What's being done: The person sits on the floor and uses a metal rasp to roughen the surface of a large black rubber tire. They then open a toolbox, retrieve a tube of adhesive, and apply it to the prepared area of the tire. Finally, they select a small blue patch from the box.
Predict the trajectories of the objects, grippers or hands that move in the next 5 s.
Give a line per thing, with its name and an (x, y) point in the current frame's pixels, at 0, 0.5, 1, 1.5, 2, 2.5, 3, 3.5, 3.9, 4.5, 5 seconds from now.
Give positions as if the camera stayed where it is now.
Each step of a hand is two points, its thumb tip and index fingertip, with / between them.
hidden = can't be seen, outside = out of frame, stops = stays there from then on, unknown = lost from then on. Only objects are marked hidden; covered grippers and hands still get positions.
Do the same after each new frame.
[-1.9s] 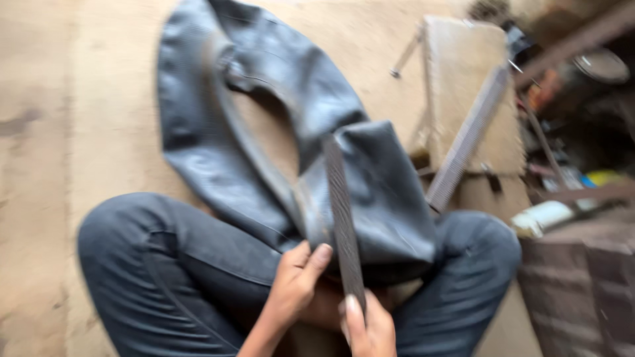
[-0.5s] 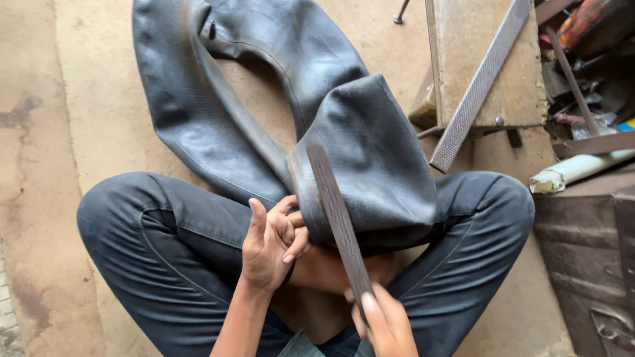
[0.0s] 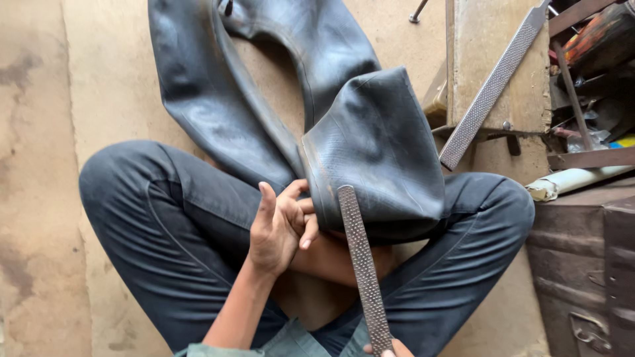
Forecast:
black rubber inner tube: (322, 114) (316, 121) (314, 127) (308, 130) (326, 120) (309, 128) (312, 122) (314, 121) stops
dark metal rasp: (365, 273) (357, 201) (359, 233) (391, 254) (383, 194) (360, 212) (376, 250) (378, 235) (359, 181) (369, 236) (379, 260)
left hand: (257, 183)/(323, 183) (242, 192)/(325, 186) (252, 201)/(325, 192) (247, 203)/(322, 194) (295, 199)/(347, 197) (271, 204)/(333, 204) (264, 207)/(329, 206) (267, 201)/(336, 197) (268, 208)/(337, 206) (283, 217)/(340, 196) (279, 211)/(338, 197)
right hand: (382, 335)/(367, 329) (381, 284)/(362, 286) (379, 301)/(362, 305) (403, 328)/(388, 333) (394, 265)/(380, 276) (380, 282)/(367, 300) (392, 314)/(376, 325) (401, 300)/(388, 320) (382, 254)/(372, 275) (385, 299)/(376, 312) (401, 311)/(385, 321)

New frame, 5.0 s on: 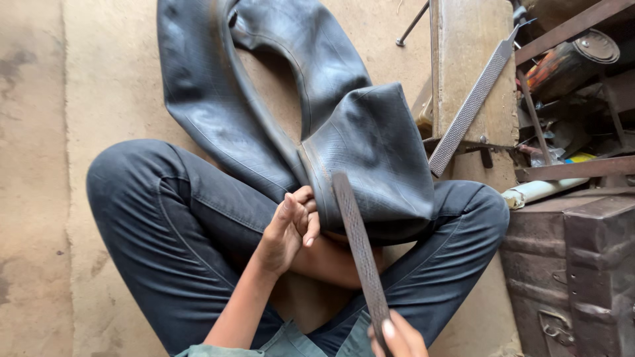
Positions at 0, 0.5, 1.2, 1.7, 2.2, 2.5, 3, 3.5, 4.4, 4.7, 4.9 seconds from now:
black rubber inner tube: (317, 119) (310, 125) (301, 130) (299, 128) (292, 125) (296, 126) (295, 130) (306, 131) (292, 131) stops
dark metal rasp: (363, 260) (350, 178) (343, 185) (371, 268) (382, 257) (379, 261) (369, 255) (374, 195) (369, 185) (374, 263) (346, 216)
left hand: (285, 197)/(331, 193) (285, 197)/(331, 192) (296, 222)/(333, 214) (305, 214)/(313, 223) (289, 192)/(328, 217) (304, 204)/(310, 238) (292, 194)/(315, 214) (327, 211)/(333, 224) (333, 244)/(337, 214) (337, 239)/(342, 220) (336, 241)/(341, 224)
right hand: (384, 305)/(370, 318) (364, 247)/(350, 257) (359, 251)/(346, 261) (384, 306)/(373, 311) (395, 306)/(384, 310) (393, 309)/(383, 312) (396, 321)/(387, 333) (386, 261)/(374, 274) (376, 258)/(362, 275) (387, 327)/(375, 322) (359, 286)/(352, 301)

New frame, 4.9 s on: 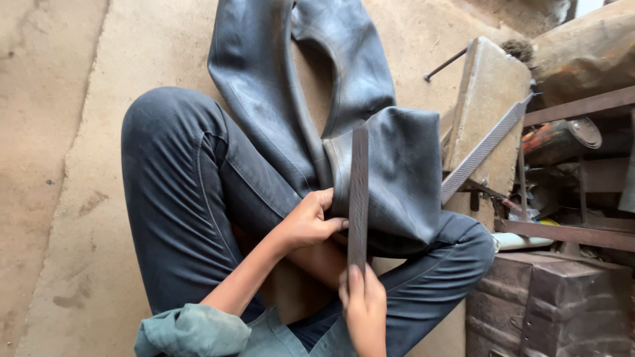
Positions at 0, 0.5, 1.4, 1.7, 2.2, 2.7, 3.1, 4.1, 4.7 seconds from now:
black rubber inner tube: (339, 117) (337, 111) (343, 112) (352, 107) (350, 100) (341, 91) (344, 89) (342, 92) (344, 97)
dark metal rasp: (358, 206) (375, 243) (359, 247) (367, 173) (364, 165) (358, 186) (378, 122) (367, 217) (378, 196)
left hand: (350, 223)/(358, 209) (350, 216)/(357, 201) (351, 220)/(361, 199) (352, 198)/(363, 179) (354, 172)/(362, 162) (352, 169)/(362, 158) (356, 171)/(365, 160) (353, 178)/(364, 160) (357, 182)/(370, 162)
right hand: (355, 272)/(344, 285) (375, 304)/(359, 315) (364, 302)/(343, 308) (370, 225)/(358, 224) (352, 244)/(372, 211) (347, 253)/(368, 222) (365, 198)/(381, 170) (354, 284)/(373, 254) (362, 265)/(381, 234)

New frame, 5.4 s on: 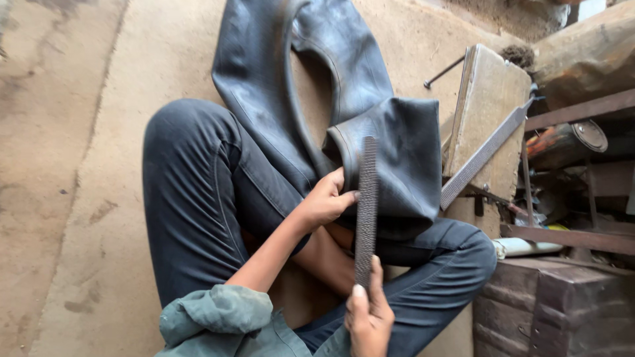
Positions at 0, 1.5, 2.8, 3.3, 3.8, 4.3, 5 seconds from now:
black rubber inner tube: (342, 114) (346, 115) (341, 121) (341, 127) (337, 128) stops
dark metal rasp: (366, 220) (373, 172) (369, 248) (387, 208) (392, 153) (392, 170) (374, 247)
left hand: (361, 193)/(370, 174) (360, 196)/(369, 172) (348, 174)/(365, 184) (347, 176)/(364, 187) (352, 182)/(368, 193) (352, 192)/(356, 206) (355, 182)/(373, 193)
right hand: (358, 285)/(377, 253) (357, 239)/(375, 211) (362, 317)/(378, 291) (369, 288)/(389, 262) (375, 224)/(395, 199) (371, 246)/(392, 222) (372, 323)/(356, 323)

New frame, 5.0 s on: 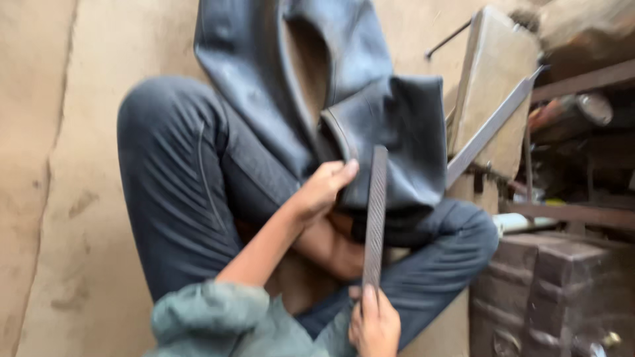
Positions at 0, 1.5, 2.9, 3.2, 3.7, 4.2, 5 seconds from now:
black rubber inner tube: (339, 101) (345, 94) (369, 90) (375, 81) (368, 83) (363, 82) (360, 86)
dark metal rasp: (375, 223) (376, 173) hidden hidden hidden hidden hidden
left hand: (358, 156)/(377, 167) (355, 150)/(374, 163) (353, 142)/(356, 151) (356, 140)/(359, 147) (357, 140)/(362, 151) (355, 140)/(360, 148) (351, 140)/(356, 147)
right hand: (372, 297)/(356, 298) (367, 246)/(354, 260) (503, 267)/(497, 275) (506, 144)/(526, 158) (510, 168)/(485, 168) (490, 169)/(480, 163) (452, 157)/(445, 160)

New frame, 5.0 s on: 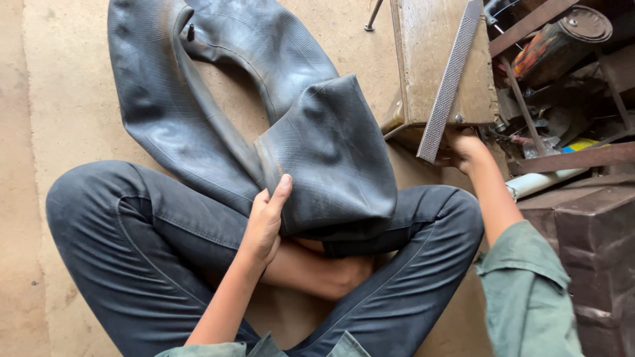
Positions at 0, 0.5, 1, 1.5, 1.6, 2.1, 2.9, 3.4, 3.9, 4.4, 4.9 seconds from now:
black rubber inner tube: (276, 119) (285, 114) (279, 115) (283, 113) (287, 111) (283, 113) (282, 120) (283, 140) (288, 122) (287, 134) (260, 135)
shallow beige rectangular tray: (412, 134) (412, 134) (412, 134) (412, 134) (437, 126) (436, 125) (464, 151) (498, 215) (509, 244) stops
left hand: (286, 179)/(302, 178) (288, 176)/(302, 173) (287, 175)/(302, 173) (288, 173)/(302, 172) (289, 172)/(303, 170) (287, 169)/(301, 168) (285, 172)/(301, 168) (270, 182)/(284, 183) (265, 176)/(281, 179) (245, 179)/(261, 165) (251, 184)/(260, 183)
right hand: (441, 125)/(437, 129) (449, 133)/(451, 134) (449, 150)/(451, 141) (446, 150)/(440, 142) (448, 150)/(443, 146) (465, 143)/(464, 141) (480, 177)/(484, 181) (487, 238)/(490, 229) (423, 315)/(442, 305) (418, 259)/(427, 250) (459, 284)/(461, 276)

